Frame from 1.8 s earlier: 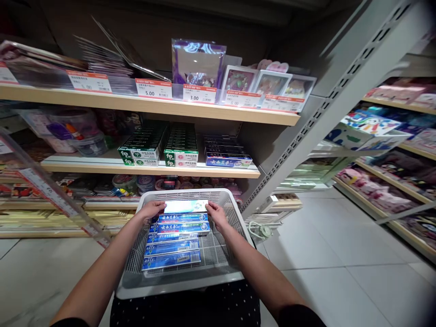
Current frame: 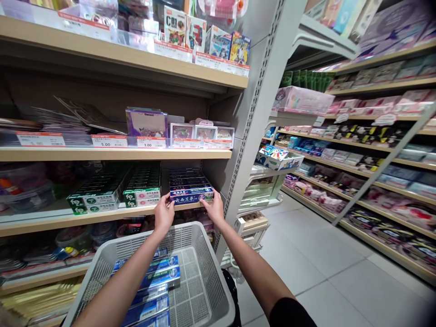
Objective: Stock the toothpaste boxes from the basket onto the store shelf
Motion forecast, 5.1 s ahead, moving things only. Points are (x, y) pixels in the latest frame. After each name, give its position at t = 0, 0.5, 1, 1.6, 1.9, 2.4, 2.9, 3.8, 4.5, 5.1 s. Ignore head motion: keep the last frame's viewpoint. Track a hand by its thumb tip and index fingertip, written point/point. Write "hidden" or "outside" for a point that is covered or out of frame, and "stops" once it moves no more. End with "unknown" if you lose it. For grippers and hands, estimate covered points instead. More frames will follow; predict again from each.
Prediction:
blue toothpaste box: (153, 265) (153, 265) (153, 265) (155, 264) (155, 261) (153, 261) (151, 259) (163, 238) (191, 194) (191, 193)
left hand: (174, 200)/(171, 192) (174, 195)/(171, 189) (176, 199)/(169, 188) (131, 281)/(138, 266) (129, 275)/(136, 262) (131, 263)/(137, 254) (131, 265)/(129, 260) (140, 243)/(138, 238) (173, 200)/(171, 192) (174, 194)/(172, 190)

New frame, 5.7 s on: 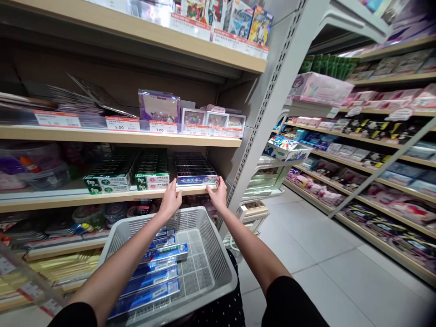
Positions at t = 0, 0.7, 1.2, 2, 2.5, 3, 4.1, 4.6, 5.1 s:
blue toothpaste box: (163, 253) (160, 252) (160, 248) (162, 239) (162, 239) (167, 238) (198, 178) stops
left hand: (182, 190)/(177, 178) (139, 272)/(144, 250) (142, 255)/(141, 246) (141, 244)/(138, 240) (144, 243)/(138, 239) (149, 242)/(143, 238) (183, 185)/(180, 177) (184, 187)/(180, 176) (152, 207)/(156, 203)
right hand: (208, 186)/(219, 175) (180, 262)/(176, 235) (178, 246)/(182, 237) (179, 235)/(184, 233) (179, 235)/(184, 234) (183, 235)/(189, 231) (209, 182)/(216, 174) (209, 183)/(217, 174) (203, 196)/(210, 185)

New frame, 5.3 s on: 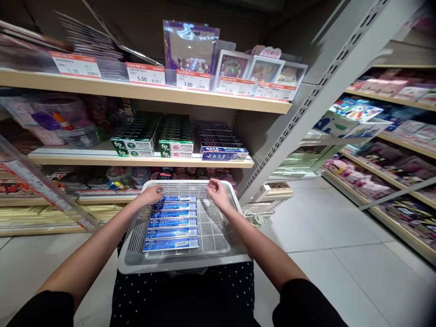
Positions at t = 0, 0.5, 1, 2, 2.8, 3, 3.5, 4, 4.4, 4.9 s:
blue toothpaste box: (176, 199) (178, 198) (181, 196) (216, 156) (224, 143) stops
left hand: (165, 192)/(165, 191) (166, 203)/(161, 197) (167, 200)/(163, 194) (199, 155)/(193, 148) (209, 141)/(206, 139) (209, 141)/(206, 137) (203, 156)/(204, 144) (159, 198)/(161, 195) (163, 210)/(162, 207) (166, 205)/(164, 199)
right hand: (206, 187)/(209, 180) (193, 207)/(191, 196) (196, 202)/(197, 194) (235, 158)/(244, 151) (239, 142)/(248, 134) (239, 142)/(249, 134) (241, 151)/(254, 138) (198, 197)/(197, 189) (196, 210)/(193, 202) (194, 206)/(192, 202)

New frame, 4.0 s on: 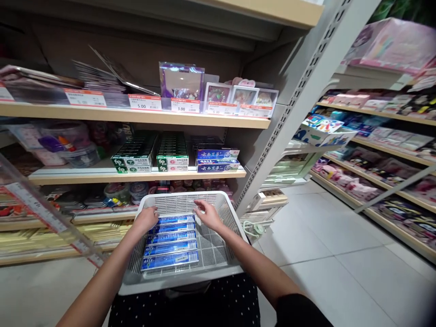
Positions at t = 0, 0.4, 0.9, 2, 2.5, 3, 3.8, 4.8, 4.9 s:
blue toothpaste box: (174, 219) (175, 219) (177, 217) (183, 210) (190, 199) (221, 157) (217, 155) stops
left hand: (157, 211)/(159, 209) (161, 224)/(160, 221) (164, 219)/(162, 212) (167, 210)/(167, 207) (172, 198)/(171, 196) (205, 160)/(201, 152) (203, 156)/(199, 150) (169, 231)/(166, 228) (170, 232)/(168, 229)
right hand: (195, 208)/(193, 200) (194, 222)/(191, 214) (192, 217)/(190, 215) (203, 203)/(199, 205) (208, 196)/(207, 196) (237, 161)/(244, 151) (233, 157)/(236, 149) (185, 269)/(170, 229) (184, 270)/(171, 230)

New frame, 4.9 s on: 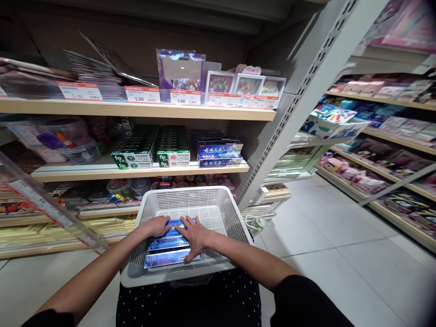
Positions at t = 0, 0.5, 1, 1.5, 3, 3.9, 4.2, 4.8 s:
blue toothpaste box: (170, 224) (190, 212) (192, 211) (192, 204) (220, 152) stops
blue toothpaste box: (170, 233) (188, 220) stops
blue toothpaste box: (172, 243) (187, 228) stops
blue toothpaste box: (173, 258) (188, 237) stops
left hand: (173, 227)/(171, 224) (188, 217)/(185, 212) (178, 219)/(177, 211) (180, 201)/(176, 206) (203, 155)/(202, 147) (204, 167)/(201, 156) (187, 209)/(188, 200) (175, 227)/(178, 220)
right hand: (187, 264)/(174, 225) (202, 248)/(192, 215) (208, 215)/(205, 207) (210, 200)/(210, 201) (234, 153)/(245, 143) (233, 157)/(249, 143) (211, 194)/(211, 179) (200, 223)/(197, 212)

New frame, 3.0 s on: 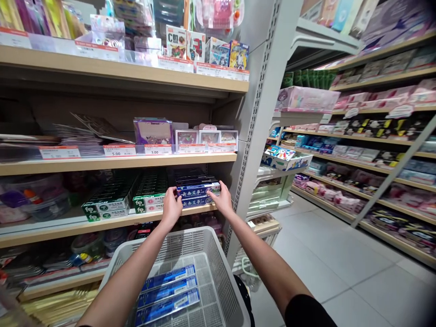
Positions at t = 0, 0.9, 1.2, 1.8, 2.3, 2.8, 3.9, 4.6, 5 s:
blue toothpaste box: (168, 277) (168, 277) (168, 277) (166, 276) (166, 270) (170, 268) (171, 258) (200, 190) (199, 190)
left hand: (180, 196)/(178, 188) (180, 209)/(177, 197) (163, 262)/(165, 249) (148, 291)/(153, 280) (145, 287)/(153, 270) (147, 276)/(153, 267) unknown
right hand: (209, 191)/(218, 180) (206, 196)/(219, 181) (188, 239)/(188, 221) (180, 281)/(177, 264) (182, 263)/(180, 257) (183, 263)/(186, 251) (184, 255)/(191, 252) (211, 194)/(221, 184) (210, 192)/(218, 181)

